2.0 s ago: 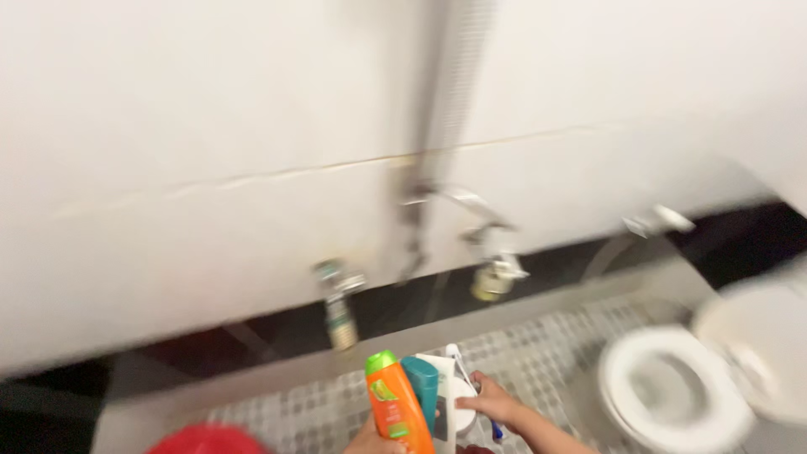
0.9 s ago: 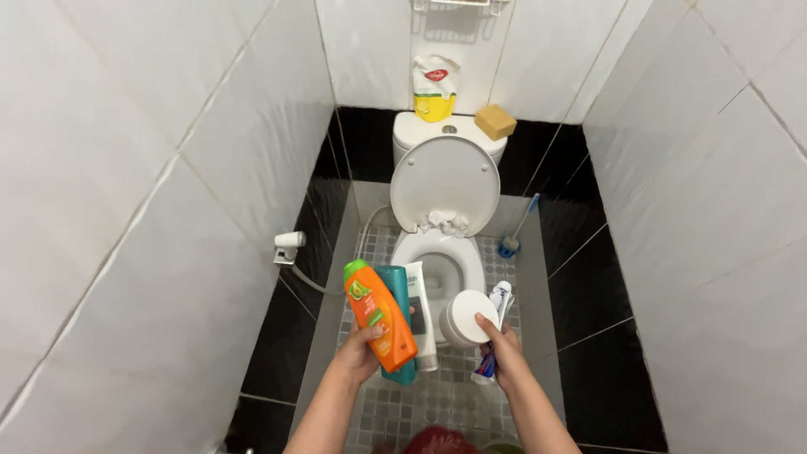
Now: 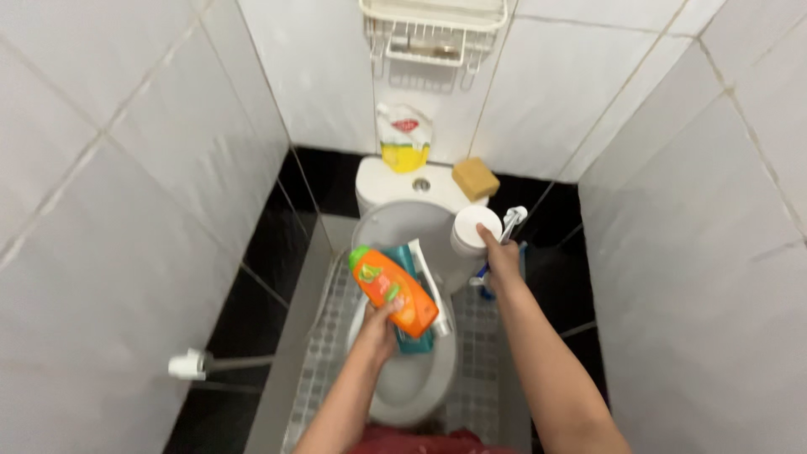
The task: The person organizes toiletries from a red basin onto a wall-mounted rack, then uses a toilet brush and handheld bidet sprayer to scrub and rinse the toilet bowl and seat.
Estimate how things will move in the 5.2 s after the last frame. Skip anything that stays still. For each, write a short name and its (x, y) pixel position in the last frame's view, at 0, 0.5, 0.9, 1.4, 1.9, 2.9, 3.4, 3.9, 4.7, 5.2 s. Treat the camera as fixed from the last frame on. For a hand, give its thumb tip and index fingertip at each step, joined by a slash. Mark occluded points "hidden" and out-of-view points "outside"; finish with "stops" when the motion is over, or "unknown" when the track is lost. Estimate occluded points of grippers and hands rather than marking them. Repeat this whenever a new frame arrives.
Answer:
orange bottle with green cap: (393, 293) (392, 256) (399, 237) (409, 235) (421, 221) (491, 146) (491, 140) (531, 43) (517, 8) (463, 36)
teal shampoo bottle: (409, 293) (402, 267) (407, 252) (416, 250) (426, 237) (492, 164) (489, 158) (520, 71) (506, 32) (457, 49)
white face wash tube: (429, 288) (425, 232) (436, 203) (448, 204) (462, 192) (558, 115) (562, 102) outside outside outside
round white jar: (475, 231) (441, 178) (434, 177) (443, 190) (450, 179) stops
blue and white toothpaste tube: (502, 240) (466, 180) (456, 174) (462, 177) (497, 159) hidden hidden outside hidden hidden
left hand: (401, 302)/(403, 283) (402, 258)/(397, 245) (413, 235)/(405, 225) (422, 233)/(415, 224) (433, 222)/(428, 210) (506, 149)/(505, 129) (506, 141)/(502, 119) (556, 49)/(551, 15) (542, 19)/outside (485, 54)/(470, 12)
right hand: (480, 233)/(482, 235) (441, 175)/(469, 183) (437, 171)/(466, 174) (452, 171)/(466, 178) (495, 150)/(488, 150) unknown

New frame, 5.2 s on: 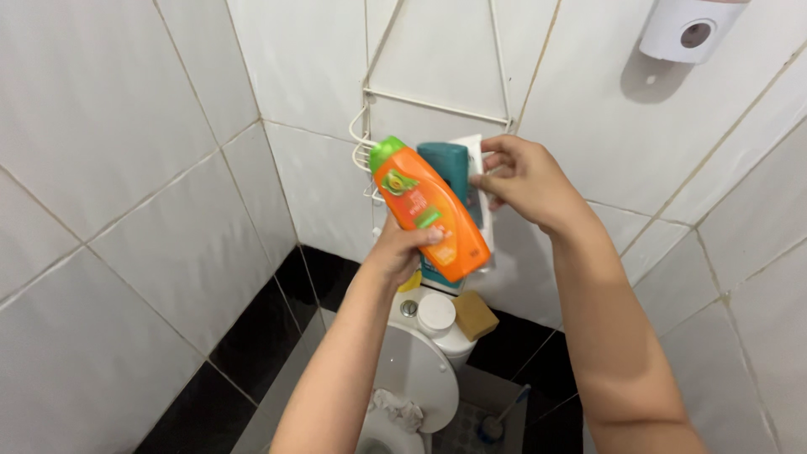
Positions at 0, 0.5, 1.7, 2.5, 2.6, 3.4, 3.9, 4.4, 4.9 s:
orange bottle with green cap: (429, 209) (354, 191) (377, 226) (338, 65) (352, 69) (373, 109) (372, 144) (372, 144) hidden
teal shampoo bottle: (446, 202) (371, 182) (390, 218) (403, 77) (402, 85) (401, 116) (405, 162) stops
white face wash tube: (478, 202) (468, 104) (458, 116) stops
yellow sponge: (474, 315) (474, 315) (474, 315) (474, 315) (474, 315) (474, 315) (474, 315) (475, 313) (436, 301)
left hand: (439, 236)/(437, 190) (374, 209)/(366, 165) (390, 253)/(391, 210) (354, 92)/(327, 68) (360, 96)/(338, 71) (358, 121)/(364, 105) (332, 219)/(321, 211) (394, 338)/(392, 334) (389, 361)/(388, 357)
right hand: (475, 178)/(473, 158) (485, 83)/(493, 74) (398, 212)/(389, 193) (401, 59)/(422, 31) (401, 71)/(422, 40) (411, 117)/(432, 68) (479, 288)/(484, 277) (468, 335)/(491, 310) (432, 325)/(440, 292)

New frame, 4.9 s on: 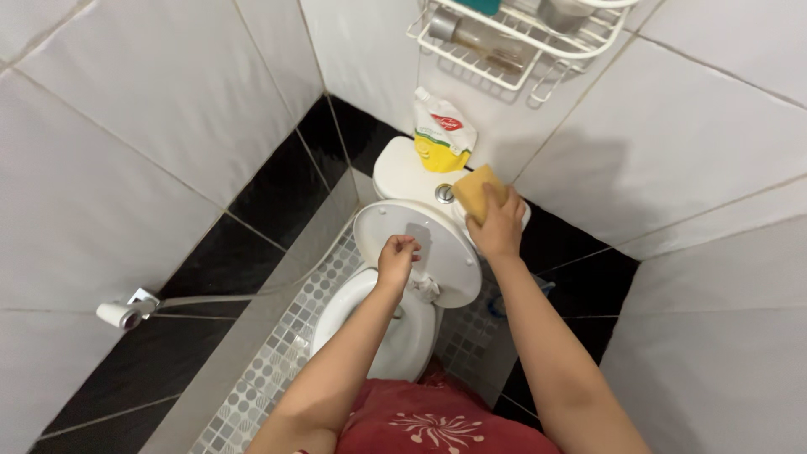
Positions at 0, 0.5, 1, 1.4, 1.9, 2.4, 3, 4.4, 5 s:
yellow sponge: (479, 193) (493, 181) (508, 180) stops
left hand: (413, 246)/(413, 242) (391, 264)/(392, 263) (338, 303)/(339, 301) (289, 350)/(292, 346) (291, 376)/(296, 374) (300, 396)/(299, 394) (243, 435)/(250, 420) (459, 387)/(464, 384) (458, 387)/(460, 387)
right hand: (468, 219)/(487, 184) (484, 211)/(504, 172) (439, 231)/(458, 199) (355, 361)/(355, 334) (361, 408)/(372, 387) (381, 437)/(393, 426) outside (516, 338)/(518, 331) (536, 301)/(540, 288)

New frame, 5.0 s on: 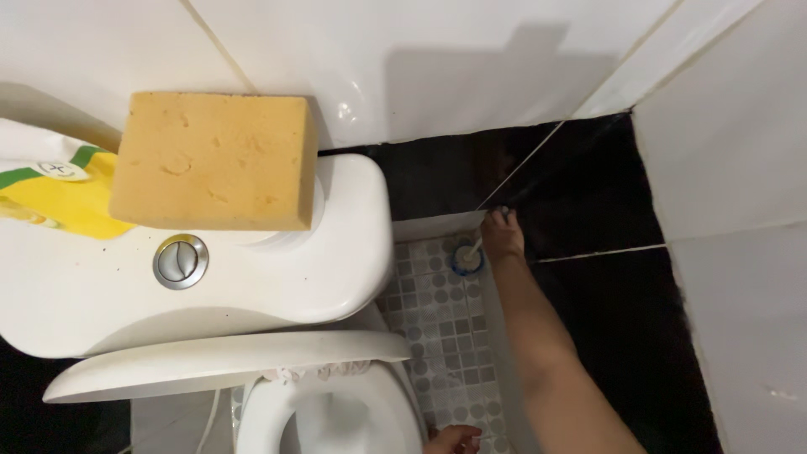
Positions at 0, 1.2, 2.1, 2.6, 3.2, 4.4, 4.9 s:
blue and white toilet brush: (479, 242) (491, 282) (498, 421) outside outside outside outside
left hand: (478, 434)/(480, 428) outside outside outside outside outside outside
right hand: (493, 240)/(487, 219) (527, 287)/(527, 283) outside outside outside outside outside

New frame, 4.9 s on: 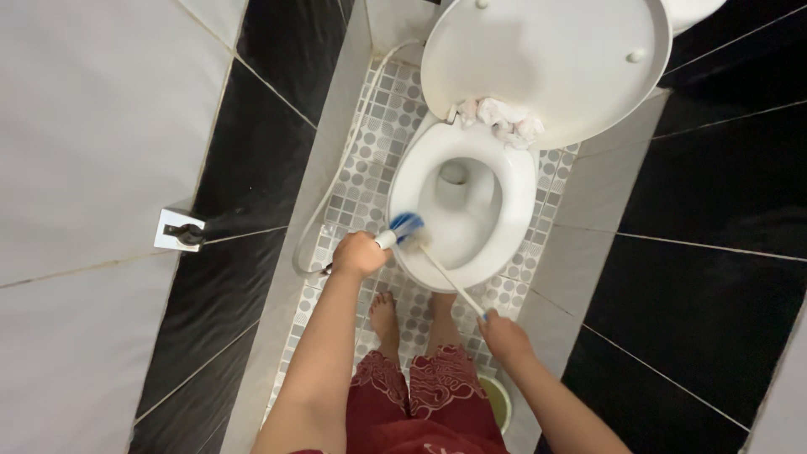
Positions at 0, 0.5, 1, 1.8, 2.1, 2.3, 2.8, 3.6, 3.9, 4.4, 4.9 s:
blue and white toilet brush: (443, 270) (446, 269) (435, 274) (394, 205) (411, 210) (420, 218) (430, 219) (435, 229) (434, 225) (436, 225) (444, 225)
white handheld bidet sprayer: (385, 240) (380, 234) (377, 230) (408, 233) (422, 245) (431, 254) (442, 261) (442, 269) stops
crumpled white tissue wad: (501, 119) (501, 119) (501, 119) (501, 119) (501, 119) (501, 117) (496, 126) (495, 128) (493, 127) (515, 150) (519, 168)
left hand: (389, 252)/(376, 246) (387, 245)/(372, 243) (386, 242)/(372, 241) (417, 245)/(416, 238) (428, 253)/(425, 240) (440, 260)/(434, 249) (450, 264)/(445, 253) (450, 275)/(445, 264) (451, 274)/(447, 264) (451, 274)/(449, 264) (457, 277)/(454, 264)
right hand: (479, 317)/(489, 317) (483, 317)/(493, 317) (468, 312)/(476, 311) (417, 272)/(413, 261) (496, 168)/(507, 131) (501, 140)/(468, 115) (492, 134)/(468, 125) (496, 135)/(470, 117) (486, 129)/(481, 123) (510, 173)/(512, 149) (522, 181)/(528, 164)

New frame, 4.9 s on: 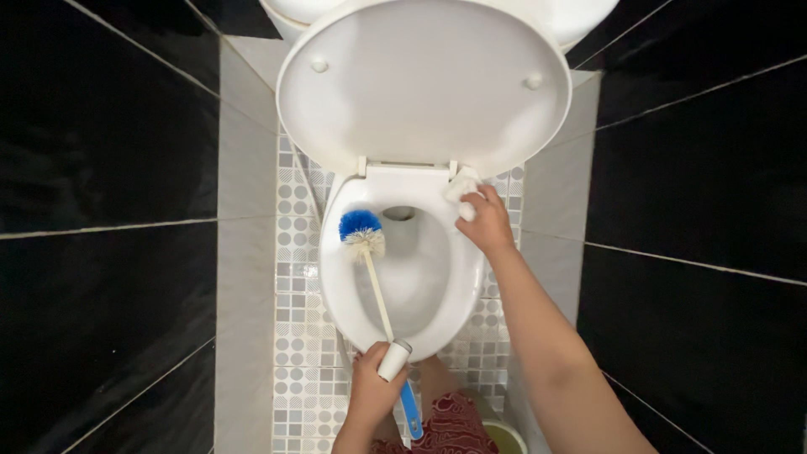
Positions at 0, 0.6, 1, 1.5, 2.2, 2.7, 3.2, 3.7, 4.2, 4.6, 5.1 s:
blue and white toilet brush: (380, 306) (392, 315) (381, 306) (415, 255) (451, 269) (463, 258) (458, 249) (386, 335) (390, 367) (401, 342) (401, 348)
white handheld bidet sprayer: (393, 359) (400, 359) (392, 355) (324, 301) (317, 312) (328, 313) (319, 333) (288, 350) (295, 357) (304, 363) (324, 358)
crumpled white tissue wad: (463, 192) (507, 219) stops
left hand: (408, 367)/(401, 351) (411, 367)/(404, 350) (401, 364)/(395, 346) (336, 308)/(320, 309) (331, 317)/(319, 323) (340, 317)/(327, 321) (331, 339)/(318, 343) (301, 357)/(291, 359) (307, 362)/(295, 361) (315, 371)/(303, 371) (333, 367)/(320, 366)
right hand: (461, 221)/(463, 201) (446, 323)/(448, 296) (388, 380)/(395, 341) (430, 312)/(437, 323) (466, 329)/(472, 341) (477, 318)/(482, 333) (469, 302)/(474, 316) (425, 388)/(435, 394) (432, 420)/(441, 431) (436, 398)/(445, 412) (441, 400)/(450, 417)

